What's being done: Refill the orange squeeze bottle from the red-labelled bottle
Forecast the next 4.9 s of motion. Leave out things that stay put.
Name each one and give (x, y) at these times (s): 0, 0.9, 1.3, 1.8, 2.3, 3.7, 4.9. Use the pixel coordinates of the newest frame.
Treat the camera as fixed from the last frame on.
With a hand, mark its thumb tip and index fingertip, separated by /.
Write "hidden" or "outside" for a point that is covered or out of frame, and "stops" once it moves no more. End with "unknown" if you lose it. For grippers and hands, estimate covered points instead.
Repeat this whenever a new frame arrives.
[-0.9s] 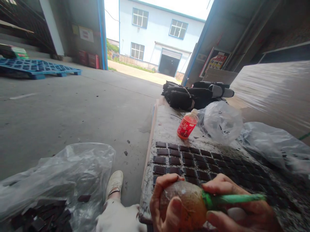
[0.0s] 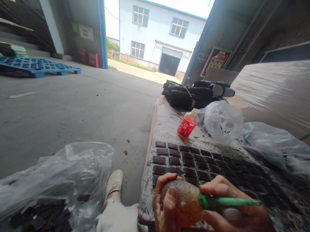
orange squeeze bottle with green nozzle: (184, 203) (185, 194) (168, 187) (166, 134) (168, 131) (169, 131) (172, 132)
red-labelled plastic bottle: (187, 124) (187, 124) (187, 124) (187, 124) (187, 124) (187, 124) (204, 135)
white bottle cap: (232, 214) (222, 203) (201, 181) hidden hidden hidden hidden
left hand: (172, 186)/(174, 180) (171, 176)/(175, 176) (154, 172)/(157, 169) (141, 169)/(146, 162) (150, 171)/(153, 166) (157, 173)/(158, 169) (171, 176)/(176, 171)
right hand: (202, 208)/(200, 194) (198, 199)/(191, 186) (180, 182)/(173, 170) (172, 126)/(174, 125) (170, 122)/(172, 125) (176, 124)/(176, 126) (214, 130)/(209, 122)

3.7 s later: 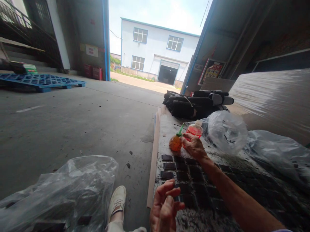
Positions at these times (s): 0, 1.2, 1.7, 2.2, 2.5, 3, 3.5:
red-labelled plastic bottle: (194, 131) (216, 148) (268, 228) (241, 215) (226, 208) (213, 204) (232, 221)
left hand: (170, 190)/(170, 186) (185, 193)/(188, 187) (203, 216)/(207, 203) unknown
right hand: (181, 135)/(182, 137) (222, 142)/(215, 133) outside/(245, 170) (288, 206)/(278, 201) outside/(257, 213) (220, 212)/(212, 213) outside/(202, 199)

